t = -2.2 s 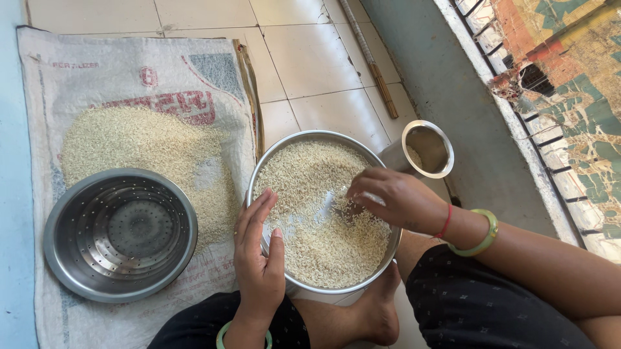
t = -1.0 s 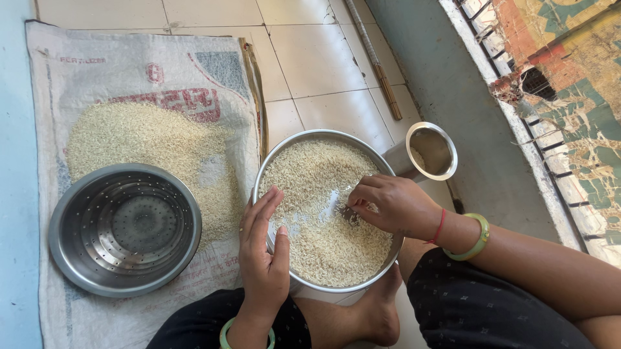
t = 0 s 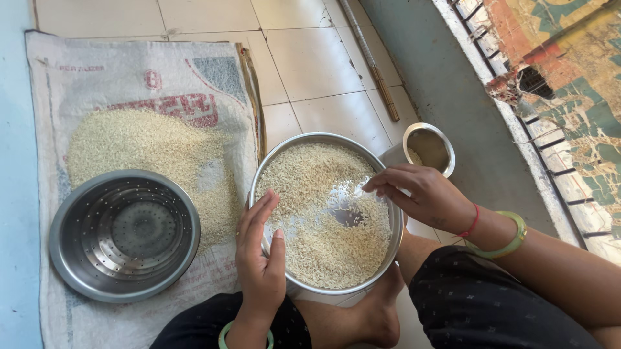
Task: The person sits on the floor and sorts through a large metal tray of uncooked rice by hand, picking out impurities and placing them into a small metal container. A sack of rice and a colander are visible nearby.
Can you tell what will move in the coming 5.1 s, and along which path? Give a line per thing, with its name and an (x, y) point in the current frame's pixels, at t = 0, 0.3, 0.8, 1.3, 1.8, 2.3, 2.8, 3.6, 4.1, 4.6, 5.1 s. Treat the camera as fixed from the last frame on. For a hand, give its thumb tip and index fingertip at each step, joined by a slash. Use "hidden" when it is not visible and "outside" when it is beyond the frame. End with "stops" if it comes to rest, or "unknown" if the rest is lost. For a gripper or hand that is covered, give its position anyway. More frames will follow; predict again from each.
round metal tray of rice: (326, 213) (326, 214) (321, 213) (320, 186) (322, 180) (319, 189) (320, 212) (336, 221) stops
left hand: (280, 232)/(275, 198) (275, 229)/(270, 198) (269, 216)/(261, 195) (279, 190)/(270, 171) (281, 181)/(271, 171) (278, 190)/(268, 182) (265, 181)/(252, 171) (261, 182)/(264, 144) (264, 181)/(270, 149) stops
right hand: (380, 193)/(369, 186) (387, 188)/(376, 176) (371, 192)/(361, 165) (353, 167)/(344, 145) (355, 163)/(347, 142) (354, 169)/(351, 147) (369, 177)/(361, 161) (404, 172)/(392, 154) (390, 194)/(381, 186) (384, 198)/(373, 184) (399, 176)/(390, 168)

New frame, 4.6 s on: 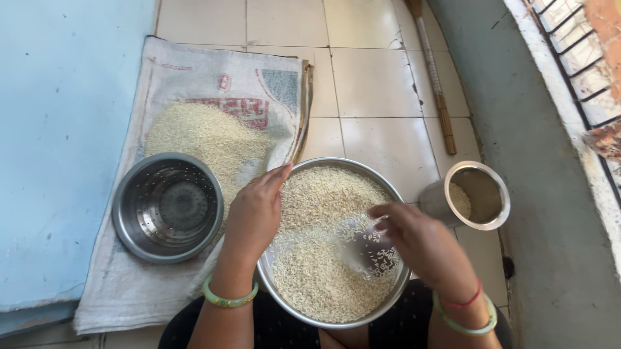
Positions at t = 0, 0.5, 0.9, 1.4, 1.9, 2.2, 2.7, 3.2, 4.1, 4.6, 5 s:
right hand: (380, 230)/(373, 215) (402, 213)/(395, 204) (390, 229)/(366, 218) (398, 213)/(387, 198) (342, 272)/(325, 256) (368, 224)/(352, 212) (335, 254)/(328, 229) (393, 212)/(385, 203) (390, 220)/(382, 209) (358, 239)/(348, 229) (355, 226)/(350, 199)

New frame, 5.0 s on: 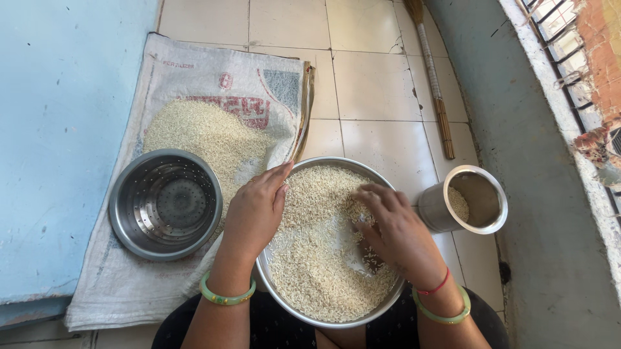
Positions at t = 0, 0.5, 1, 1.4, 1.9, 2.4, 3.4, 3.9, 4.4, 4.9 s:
right hand: (357, 227)/(352, 200) (394, 216)/(384, 206) (394, 210)/(386, 199) (397, 217)/(386, 204) (371, 238)/(355, 224) (389, 217)/(368, 200) (359, 262)/(344, 260) (339, 262)/(328, 242) (390, 214)/(377, 204) (392, 210)/(381, 202)

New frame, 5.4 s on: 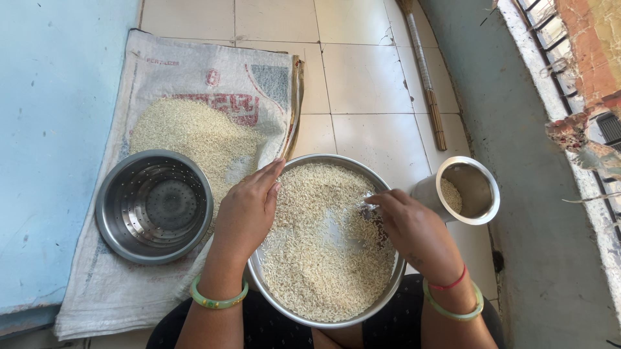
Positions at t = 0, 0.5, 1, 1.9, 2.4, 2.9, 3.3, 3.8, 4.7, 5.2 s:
right hand: (378, 212)/(368, 206) (356, 217)/(345, 208) (355, 233)/(348, 226) (389, 202)/(381, 195) (351, 230)/(351, 224) (353, 229)/(354, 225) (359, 225)/(362, 219) (430, 199)/(429, 190) (394, 218)/(385, 207) (368, 239)/(359, 234)

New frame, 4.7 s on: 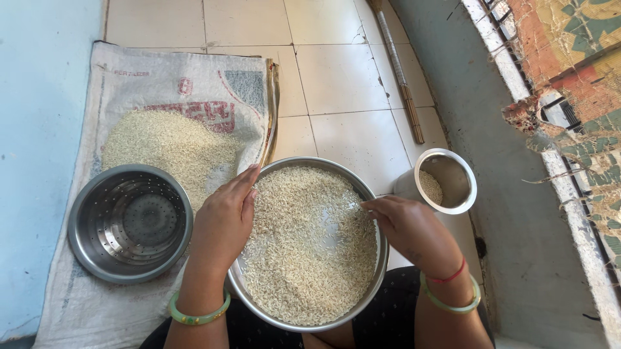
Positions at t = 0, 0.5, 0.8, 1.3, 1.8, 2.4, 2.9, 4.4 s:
right hand: (374, 215)/(364, 205) (351, 239)/(341, 234) (352, 238)/(334, 228) (364, 205)/(345, 189) (352, 212)/(338, 204) (312, 251)/(293, 226) (348, 228)/(339, 222) (341, 239)/(322, 234)

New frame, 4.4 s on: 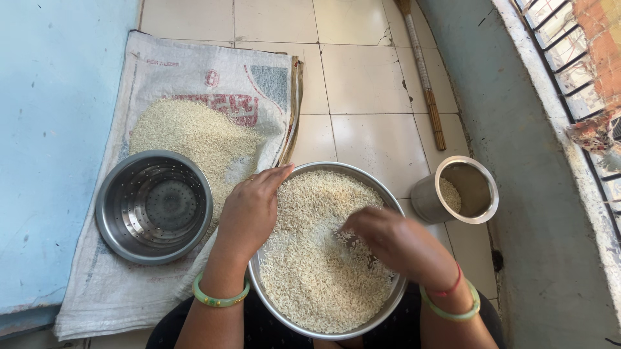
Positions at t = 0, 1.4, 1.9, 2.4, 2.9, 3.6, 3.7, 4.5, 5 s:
right hand: (362, 239)/(344, 233) (382, 207)/(375, 200) (378, 208)/(369, 196) (382, 235)/(372, 224) (355, 273)/(338, 267) (319, 276)/(294, 236) (314, 279)/(287, 246) (372, 234)/(362, 226) (354, 233)/(345, 218)

